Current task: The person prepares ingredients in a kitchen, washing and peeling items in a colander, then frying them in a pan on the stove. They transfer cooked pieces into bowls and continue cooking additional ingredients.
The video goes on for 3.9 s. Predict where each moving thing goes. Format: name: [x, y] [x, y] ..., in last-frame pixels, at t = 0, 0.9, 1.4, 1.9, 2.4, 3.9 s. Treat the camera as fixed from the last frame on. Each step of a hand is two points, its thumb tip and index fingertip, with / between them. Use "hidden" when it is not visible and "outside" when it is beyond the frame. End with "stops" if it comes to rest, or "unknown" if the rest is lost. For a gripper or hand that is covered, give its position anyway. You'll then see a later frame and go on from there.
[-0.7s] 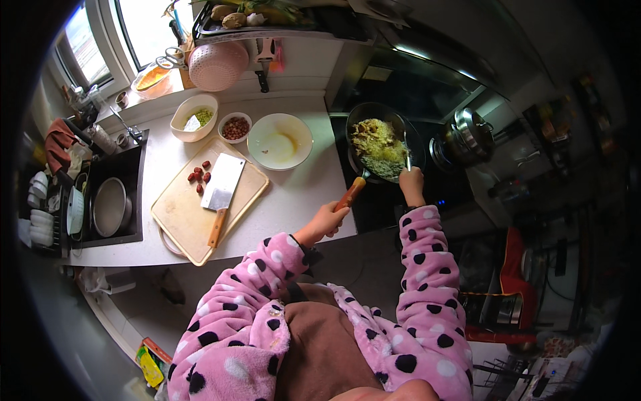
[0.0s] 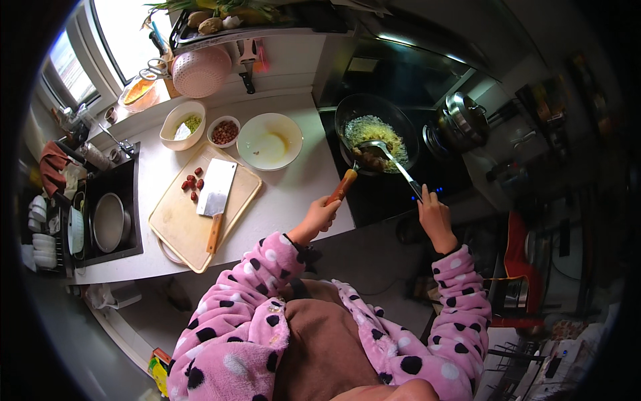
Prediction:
metal slotted spoon: [395, 162] [401, 163] [417, 149] [389, 141] [402, 152] [393, 159]
right hand: [419, 202]/[425, 185] [416, 200]/[422, 187] [421, 181]/[428, 174] [397, 167]/[403, 160] [423, 193]/[430, 178] [405, 197]/[413, 187]

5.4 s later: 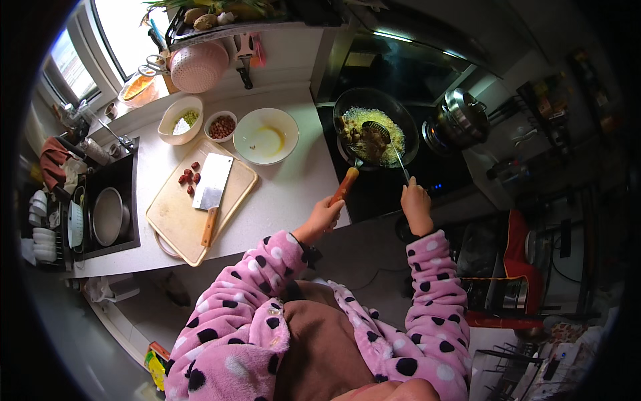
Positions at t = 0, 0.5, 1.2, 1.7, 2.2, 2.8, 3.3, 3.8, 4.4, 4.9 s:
metal slotted spoon: [393, 148] [383, 152] [370, 151] [370, 151] [370, 151] [370, 151] [370, 151] [370, 151] hidden hidden
light blue colander: [75, 224] [75, 224] [75, 224] [75, 224] [75, 224] [75, 224] [75, 224] [75, 224] [74, 222] [90, 224]
left hand: [343, 202]/[343, 204] [348, 202]/[347, 207] [345, 201]/[346, 202] [331, 206]/[326, 200] [315, 195]/[311, 192] [228, 213]/[236, 213] [163, 217]/[166, 211] [147, 253]/[151, 251] [79, 232]/[84, 235] [102, 246]/[106, 242]
right hand: [405, 186]/[414, 178] [388, 193]/[399, 183] [378, 205]/[388, 195] [382, 207]/[386, 194] [388, 212]/[392, 200] [349, 210]/[344, 204] [227, 230]/[226, 216] [210, 226]/[207, 215] [170, 232]/[170, 222] [177, 263]/[178, 253]

